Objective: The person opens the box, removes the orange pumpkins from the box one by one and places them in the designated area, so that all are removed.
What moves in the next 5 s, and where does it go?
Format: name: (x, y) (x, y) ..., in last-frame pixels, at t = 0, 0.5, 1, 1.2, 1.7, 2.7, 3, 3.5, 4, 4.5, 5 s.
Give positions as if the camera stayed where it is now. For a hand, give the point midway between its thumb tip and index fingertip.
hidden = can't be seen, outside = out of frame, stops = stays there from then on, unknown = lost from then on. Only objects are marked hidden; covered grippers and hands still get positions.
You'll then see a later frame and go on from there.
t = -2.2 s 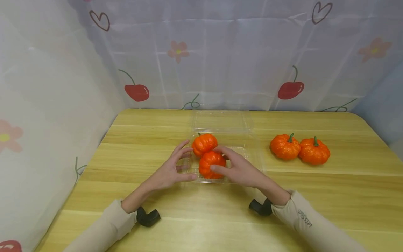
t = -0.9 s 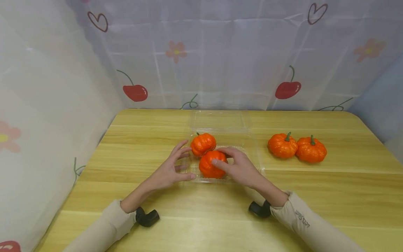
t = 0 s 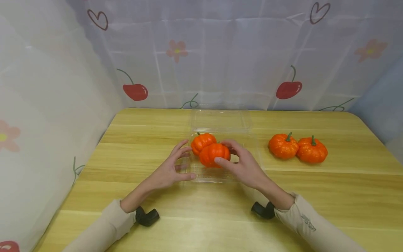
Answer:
small orange pumpkin: (215, 155) (219, 155) (226, 158) (229, 158) (238, 161) (266, 163) (276, 166) (287, 169) (290, 172) stops
right hand: (218, 151) (222, 155) (228, 159) (231, 159) (241, 163) (269, 168) (280, 168) (292, 167) (291, 170) stops

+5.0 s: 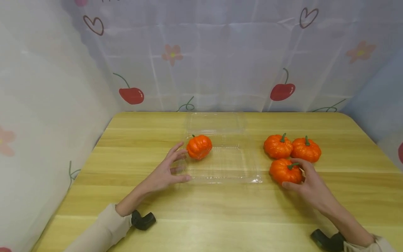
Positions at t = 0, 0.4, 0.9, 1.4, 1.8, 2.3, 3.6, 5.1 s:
right hand: (288, 171) (288, 170) (288, 165) (283, 162) (253, 154) (215, 148) (200, 147) (204, 148)

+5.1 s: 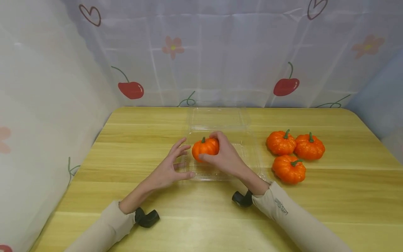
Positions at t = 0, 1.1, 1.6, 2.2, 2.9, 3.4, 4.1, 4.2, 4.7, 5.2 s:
small orange pumpkin: (206, 150) (222, 152) (241, 151) (262, 161) (307, 167) (324, 170) (325, 171) (324, 172) (321, 172) (321, 172)
right hand: (206, 145) (222, 149) (242, 150) (263, 159) (307, 166) (326, 166) (325, 168) (325, 169) (322, 170) (322, 171)

